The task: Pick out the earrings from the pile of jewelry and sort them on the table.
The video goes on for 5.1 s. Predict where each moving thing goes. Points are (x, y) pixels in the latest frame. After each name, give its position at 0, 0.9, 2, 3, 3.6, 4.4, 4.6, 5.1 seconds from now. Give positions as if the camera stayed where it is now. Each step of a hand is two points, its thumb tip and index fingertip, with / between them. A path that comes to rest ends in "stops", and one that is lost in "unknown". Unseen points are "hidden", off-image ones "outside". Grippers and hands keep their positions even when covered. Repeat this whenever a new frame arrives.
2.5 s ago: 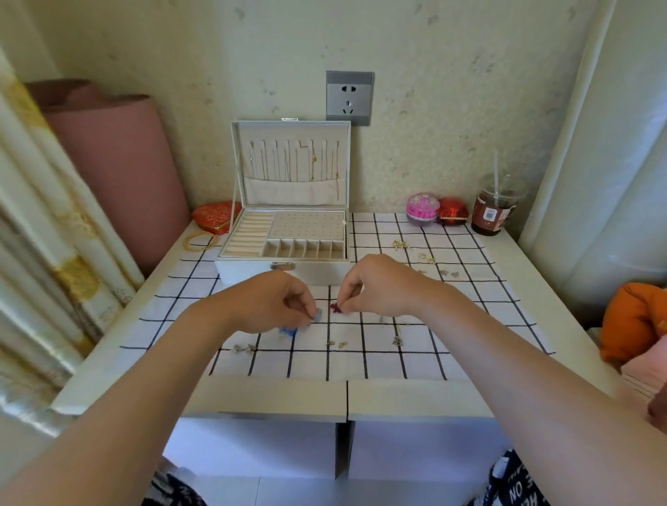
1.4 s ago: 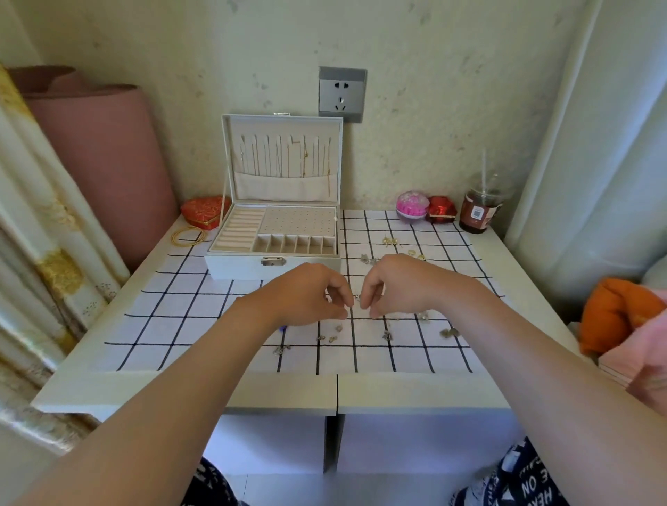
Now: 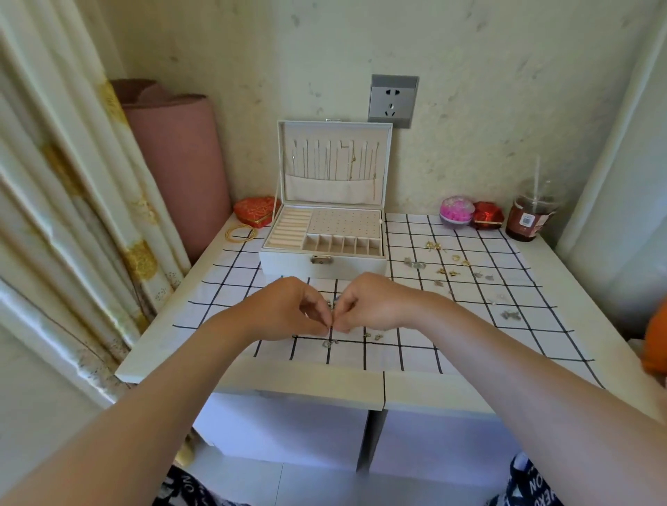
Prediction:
left hand: (329, 331)/(333, 326) (405, 271)/(410, 269) (445, 256)/(440, 252) (404, 296)/(409, 298) (407, 288)/(413, 285) (415, 299)/(425, 293) (411, 295)/(421, 285) (408, 289)/(412, 280)
right hand: (334, 326)/(334, 329) (438, 275)/(430, 270) (444, 254)/(440, 253) (413, 295)/(412, 299) (428, 292)/(421, 290) (434, 316)/(432, 320) (431, 317)/(429, 320) (423, 335)/(419, 335)

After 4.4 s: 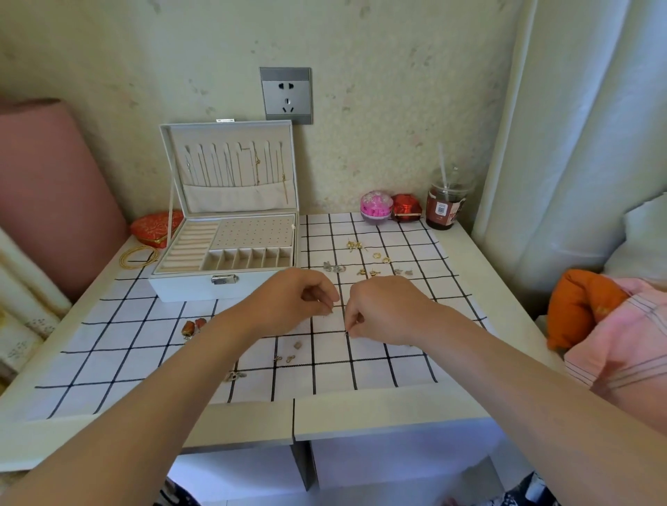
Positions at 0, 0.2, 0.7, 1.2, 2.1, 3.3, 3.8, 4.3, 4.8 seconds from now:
left hand: (326, 310)/(335, 302) (321, 307)/(329, 295) (316, 301)/(320, 290) (353, 281)/(353, 274) (365, 256)/(365, 248) (350, 282)/(360, 277) (360, 292)/(361, 292) (358, 286)/(359, 283) (354, 286)/(353, 281)
right hand: (348, 326)/(347, 329) (344, 328)/(343, 330) (335, 349)/(332, 350) (358, 285)/(355, 275) (368, 261)/(366, 257) (365, 290)/(363, 292) (388, 260)/(381, 256) (366, 281)/(366, 282) (354, 288)/(358, 288)

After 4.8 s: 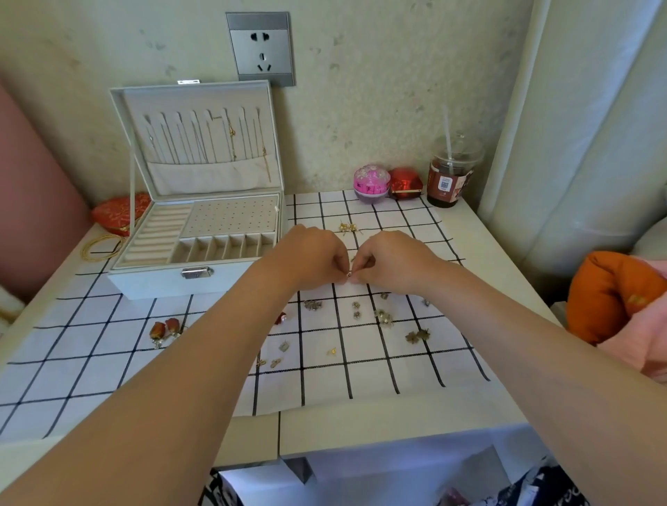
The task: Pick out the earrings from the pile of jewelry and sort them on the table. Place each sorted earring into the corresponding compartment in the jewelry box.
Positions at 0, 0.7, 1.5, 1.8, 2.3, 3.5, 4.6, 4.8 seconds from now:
small silver stud earrings: hidden hidden hidden hidden (347, 245) (150, 191) (151, 200) (155, 192)
left hand: (347, 275)/(346, 270) (264, 318)/(267, 312) (384, 289)/(389, 283) (390, 291)/(388, 291) (344, 246)/(347, 242) (143, 190)/(158, 194) (143, 196)/(150, 198) (149, 190)/(163, 193)
right hand: (348, 277)/(353, 277) (281, 345)/(274, 338) (406, 278)/(402, 282) (399, 282)/(391, 280) (353, 253)/(349, 253) (153, 186)/(150, 180) (171, 208)/(161, 191) (157, 206)/(155, 194)

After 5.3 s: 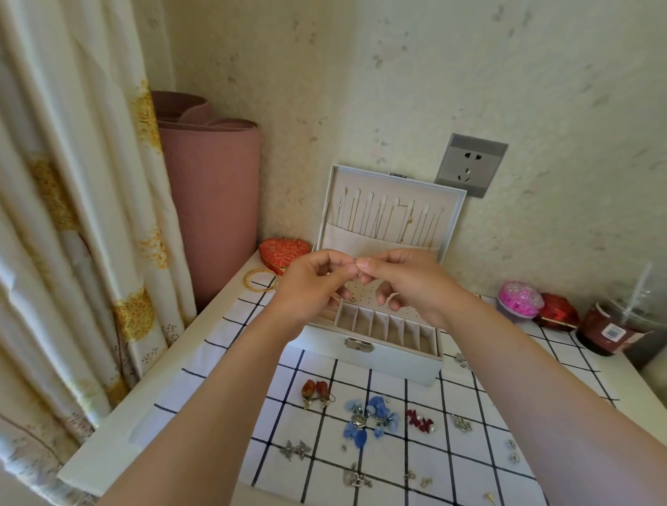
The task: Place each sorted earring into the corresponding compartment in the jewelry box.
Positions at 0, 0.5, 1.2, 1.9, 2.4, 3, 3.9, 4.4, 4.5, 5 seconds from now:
red beaded earring: (426, 425) (426, 425) (426, 425) (426, 425) (426, 425) (429, 422) (390, 314) (374, 267) (371, 269) (366, 269)
small silver stud earrings: (356, 266) (357, 277) (350, 297) stops
left hand: (355, 267)/(358, 265) (346, 280)/(352, 280) (347, 299)/(350, 289) (351, 306)/(353, 286) (379, 388)/(387, 377) (425, 417)/(427, 414) (399, 308)/(403, 312) (344, 264)/(355, 260) (343, 269)/(353, 260) (347, 269)/(348, 266)
right hand: (359, 264)/(358, 268) (363, 276)/(360, 272) (357, 294)/(350, 294) (371, 288)/(361, 285) (421, 403)/(406, 393) (433, 415)/(429, 422) (407, 313)/(398, 302) (374, 270)/(371, 266) (372, 270)/(369, 266) (368, 268)/(366, 266)

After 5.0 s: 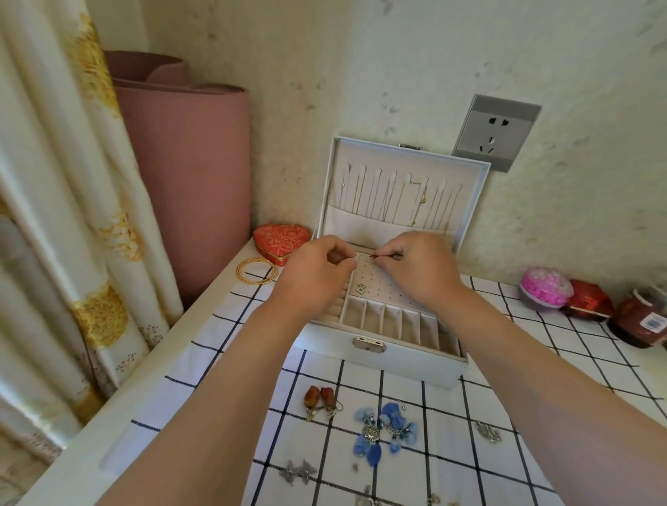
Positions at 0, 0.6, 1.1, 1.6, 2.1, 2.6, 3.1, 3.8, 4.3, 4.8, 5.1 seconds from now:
red beaded earring: hidden (357, 256) (372, 245) (383, 246) (372, 251) (382, 240) (367, 261) (371, 261) (374, 265) stops
left hand: (353, 257)/(354, 253) (352, 255)/(355, 253) (368, 236)/(368, 241) (379, 241)/(385, 250) (370, 248)/(380, 252) (351, 244)/(362, 252) (358, 274)/(360, 261) (362, 276)/(364, 249) (360, 274)/(370, 248) (367, 276)/(371, 244) (361, 324)/(367, 315)
right hand: (376, 255)/(374, 253) (368, 257)/(362, 259) (370, 263)/(364, 236) (386, 250)/(381, 236) (377, 260)/(370, 237) (383, 243)/(379, 238) (374, 264)/(370, 260) (384, 265)/(375, 261) (379, 266)/(376, 251) (383, 267)/(384, 257) (390, 315)/(382, 304)

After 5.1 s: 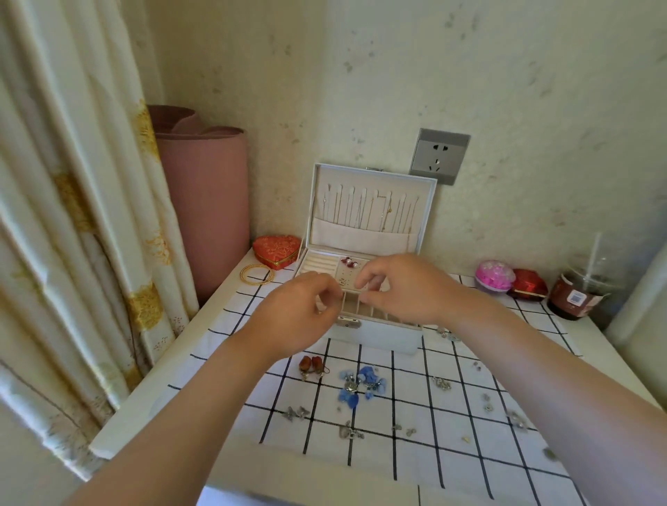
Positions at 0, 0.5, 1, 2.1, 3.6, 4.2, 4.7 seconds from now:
blue flower earring with teardrop: (349, 389) (349, 389) (355, 371) (346, 294) (338, 300) (330, 305) (333, 306)
left hand: (338, 303)/(343, 296) (362, 380)/(364, 361) (354, 359)/(357, 355) (342, 297)/(347, 279) (326, 285)/(330, 275) (326, 303)/(333, 295) (365, 384)/(368, 373)
right hand: (359, 295)/(354, 288) (379, 394)/(369, 376) (366, 362)/(353, 352) (352, 283)/(345, 272) (339, 295)/(334, 293) (347, 287)/(344, 294) (385, 407)/(376, 389)

